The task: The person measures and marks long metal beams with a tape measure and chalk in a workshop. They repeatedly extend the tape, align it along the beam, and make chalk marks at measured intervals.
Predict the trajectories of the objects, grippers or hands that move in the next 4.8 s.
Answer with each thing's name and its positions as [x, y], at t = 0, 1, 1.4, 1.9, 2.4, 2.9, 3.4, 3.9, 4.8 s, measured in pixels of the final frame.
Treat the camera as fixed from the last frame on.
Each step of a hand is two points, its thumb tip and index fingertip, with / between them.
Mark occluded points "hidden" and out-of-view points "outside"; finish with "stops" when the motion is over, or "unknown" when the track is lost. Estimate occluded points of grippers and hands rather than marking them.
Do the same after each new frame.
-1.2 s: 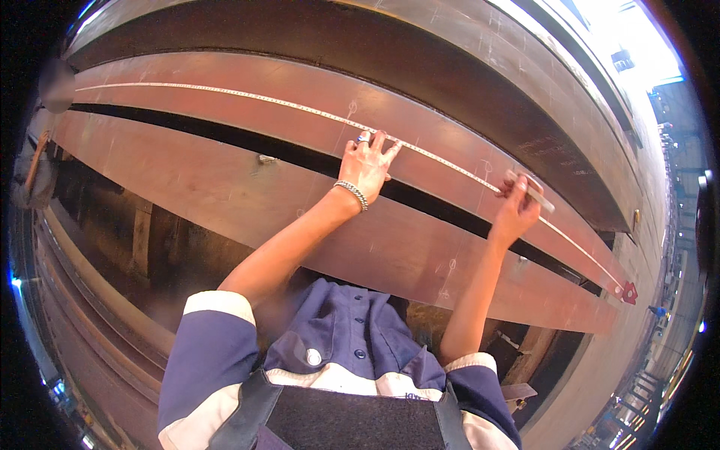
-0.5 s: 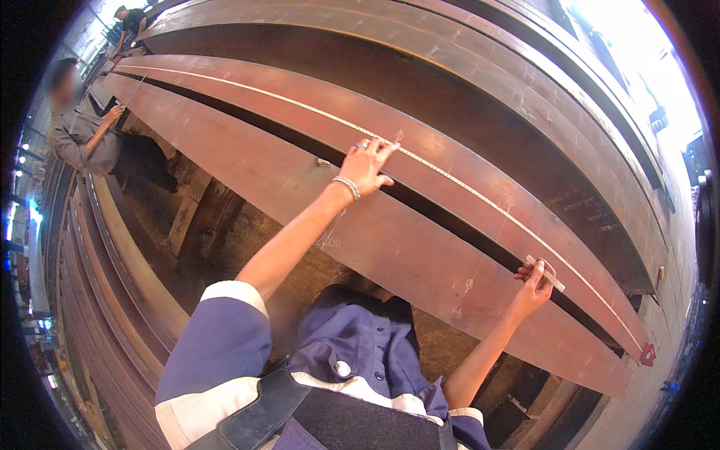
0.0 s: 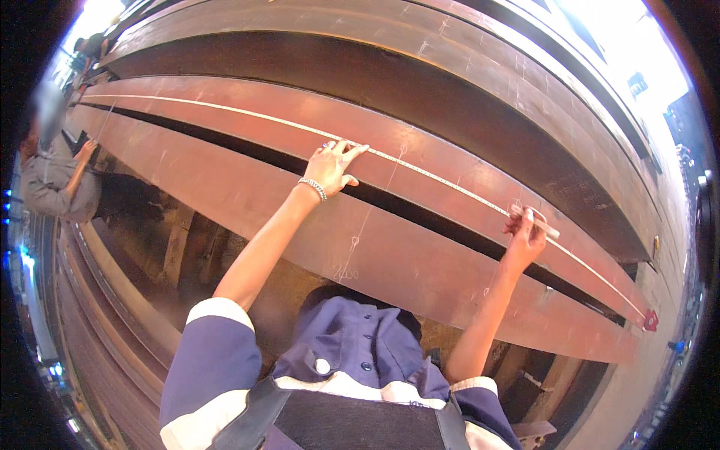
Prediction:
white chalk stick: [536, 222] [438, 152] [426, 150] [423, 150] [460, 137] [558, 297] [536, 295] [513, 226] [447, 171]
left hand: [352, 180]/[364, 146] [356, 179]/[380, 156] [358, 176]/[380, 157] [358, 176]/[380, 157] [356, 176]/[381, 156] [358, 175]/[380, 155] [328, 173]/[336, 140] [312, 158]/[323, 131] [312, 163]/[326, 137]
right hand: [530, 210]/[526, 208] [427, 150]/[424, 156] [415, 152]/[417, 157] [412, 152]/[417, 155] [446, 130]/[449, 133] [557, 279]/[555, 277] [536, 283]/[535, 279] [505, 211]/[502, 208] [438, 164]/[435, 165]

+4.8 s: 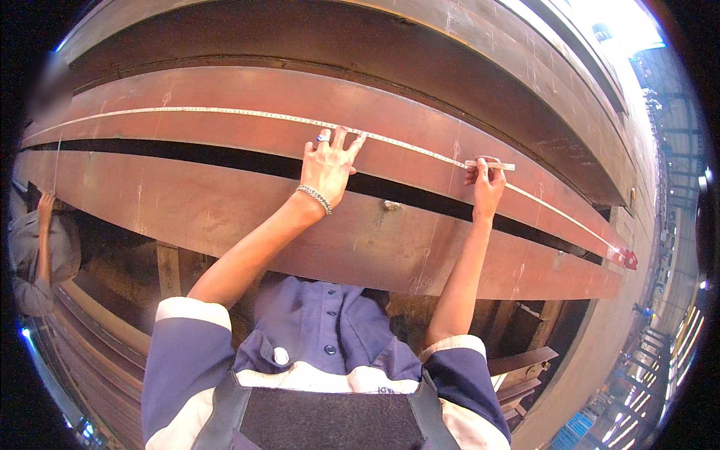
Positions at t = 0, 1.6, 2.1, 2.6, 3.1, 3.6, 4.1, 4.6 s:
white chalk stick: [491, 165] [411, 122] [451, 103] [521, 187] [504, 176] [416, 116] [351, 102] [346, 101]
left hand: [348, 165]/[361, 134] [353, 170]/[367, 135] [352, 166]/[366, 132] [345, 158]/[361, 130] [292, 160]/[288, 115] [280, 154]/[288, 118] stops
right hand: [481, 158]/[477, 158] [400, 125]/[401, 130] [434, 97]/[435, 97] [513, 173]/[510, 172] [497, 164]/[492, 164] [403, 112]/[399, 114] [339, 105]/[340, 109] [336, 105]/[340, 108]

